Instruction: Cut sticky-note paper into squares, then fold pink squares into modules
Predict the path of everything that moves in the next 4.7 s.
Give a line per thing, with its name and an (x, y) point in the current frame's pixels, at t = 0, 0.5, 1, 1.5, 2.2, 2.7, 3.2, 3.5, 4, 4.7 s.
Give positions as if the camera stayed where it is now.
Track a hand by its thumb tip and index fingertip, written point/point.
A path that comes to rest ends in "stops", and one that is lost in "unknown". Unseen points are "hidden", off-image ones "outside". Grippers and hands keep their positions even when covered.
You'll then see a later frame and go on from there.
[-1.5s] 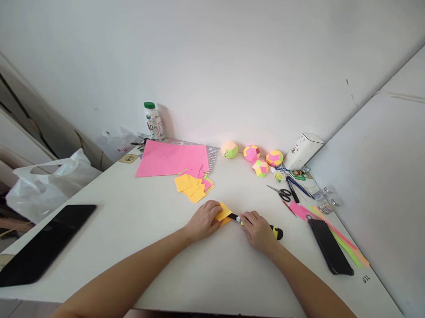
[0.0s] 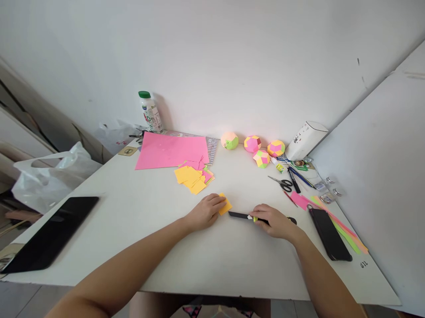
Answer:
left hand: (216, 210)/(230, 204) (218, 212)/(230, 205) (222, 213)/(230, 206) (220, 214)/(231, 204) (219, 210)/(229, 206) (222, 212)/(229, 210) (222, 213)/(224, 217) (222, 212)/(222, 217) (222, 213)/(223, 217) (221, 212)/(218, 219)

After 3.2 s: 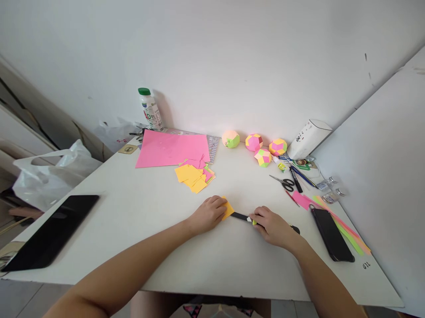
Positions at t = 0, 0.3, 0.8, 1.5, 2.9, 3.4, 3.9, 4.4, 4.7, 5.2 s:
black and yellow utility knife: (263, 223) (264, 224) (264, 224) (262, 221) (258, 217) (257, 217) (262, 212) (262, 213) (258, 217) (264, 216)
left hand: (223, 212)/(225, 216) (223, 212)/(223, 217) (223, 212)/(224, 216) (222, 211)/(219, 218) (225, 219)/(231, 208) (194, 184)/(200, 174) (220, 217)/(226, 218) (215, 205)/(224, 203) (216, 203)/(221, 204) (215, 205)/(225, 204)
right hand: (257, 224)/(248, 220) (256, 224)/(249, 221) (253, 223)/(247, 219) (250, 219)/(245, 215) (247, 217)/(241, 211) (250, 218)/(243, 211) (254, 211)/(248, 204) (254, 212)/(248, 205) (253, 219)/(244, 213) (259, 218)/(250, 214)

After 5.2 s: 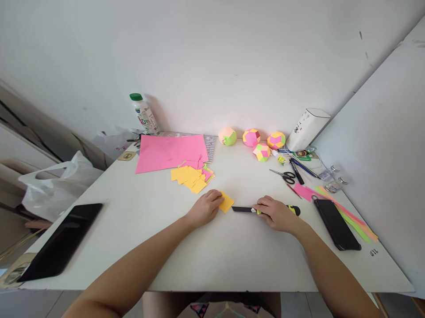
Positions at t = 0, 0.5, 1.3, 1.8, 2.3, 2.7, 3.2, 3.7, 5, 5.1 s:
black and yellow utility knife: (266, 210) (265, 210) (264, 211) (267, 219) (268, 219) (265, 216) (254, 206) (281, 198) (276, 204) (277, 204)
left hand: (216, 203)/(226, 202) (223, 209)/(228, 200) (226, 213)/(228, 200) (232, 238)/(234, 208) (233, 249)/(235, 209) (232, 249)/(235, 210) (233, 248)/(235, 209) (228, 222)/(230, 203) (228, 222)/(230, 203) unknown
right hand: (261, 213)/(252, 210) (260, 213)/(251, 209) (259, 213)/(251, 209) (257, 219)/(250, 214) (257, 219)/(251, 215) (252, 215)/(246, 210) (244, 206)/(240, 200) (288, 181)/(278, 178) (278, 189)/(269, 192) (278, 189)/(270, 194)

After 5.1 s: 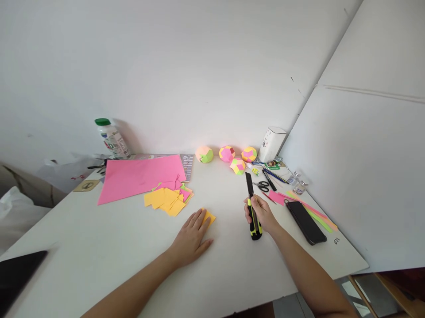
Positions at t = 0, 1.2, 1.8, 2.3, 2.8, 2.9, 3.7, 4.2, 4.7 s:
black and yellow utility knife: (253, 212) (248, 216) (246, 221) (245, 222) (245, 228) stops
right hand: (252, 197)/(246, 203) (245, 206)/(240, 198) (241, 208)/(237, 206) (241, 213)/(235, 209) (242, 220)/(234, 212) (242, 221)/(234, 212) (246, 230)/(233, 210) (246, 231)/(233, 212) (246, 232)/(236, 210)

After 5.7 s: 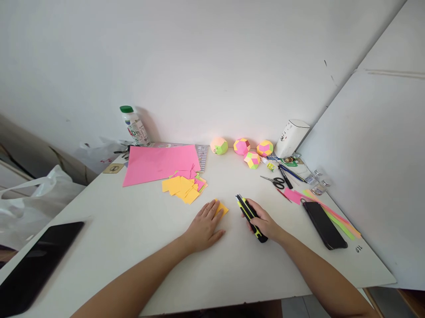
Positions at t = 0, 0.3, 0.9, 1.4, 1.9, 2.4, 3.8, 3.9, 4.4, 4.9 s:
black and yellow utility knife: (252, 219) (252, 218) (311, 191) (310, 195) (314, 195) stops
yellow sticky-note paper: (222, 209) (222, 209) (222, 209) (222, 209) (222, 209) (227, 218) (283, 207) stops
pile of yellow and pink paper squares: (184, 187) (184, 187) (184, 187) (184, 187) (187, 185) (213, 197) (239, 191) stops
small pink paper square: hidden hidden hidden hidden hidden hidden (186, 199) (197, 197) (238, 188) (238, 188)
small pink paper square: hidden hidden hidden hidden hidden (197, 172) (197, 172) (197, 172) (196, 170) (221, 188)
left hand: (223, 230)/(224, 211) (223, 231)/(224, 211) (222, 232)/(223, 213) (223, 232)/(223, 212) (193, 192)/(178, 181) (210, 207)/(207, 191) (175, 180)/(174, 175) stops
right hand: (251, 221)/(242, 199) (253, 222)/(243, 199) (307, 190)/(308, 178) (308, 193)/(304, 188) (287, 196)/(284, 195) (290, 186)/(287, 187) (178, 233)/(177, 210) (189, 230)/(188, 207) (185, 191)/(186, 178) (213, 215)/(214, 197)

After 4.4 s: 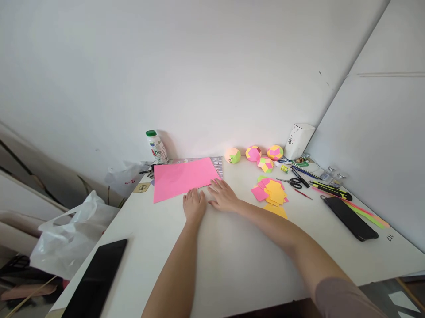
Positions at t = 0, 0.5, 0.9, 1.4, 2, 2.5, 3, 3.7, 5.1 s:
pile of yellow and pink paper squares: (273, 191) (273, 191) (282, 188) stops
small pink paper square: (258, 193) (258, 193) (267, 188) (271, 188) stops
small pink paper square: (216, 181) (243, 195) (259, 190) (260, 190) (260, 190) (260, 190) (256, 194) (257, 199) (250, 200)
left hand: (200, 192)/(198, 189) (201, 194)/(198, 190) (201, 196)/(197, 190) (200, 196)/(196, 191) (200, 196)/(197, 191) (203, 197)/(205, 195) (258, 221)/(253, 219) (245, 198)/(253, 203) (239, 197)/(239, 194)
right hand: (210, 201)/(209, 190) (240, 221)/(237, 204) (271, 206)/(266, 197) unknown

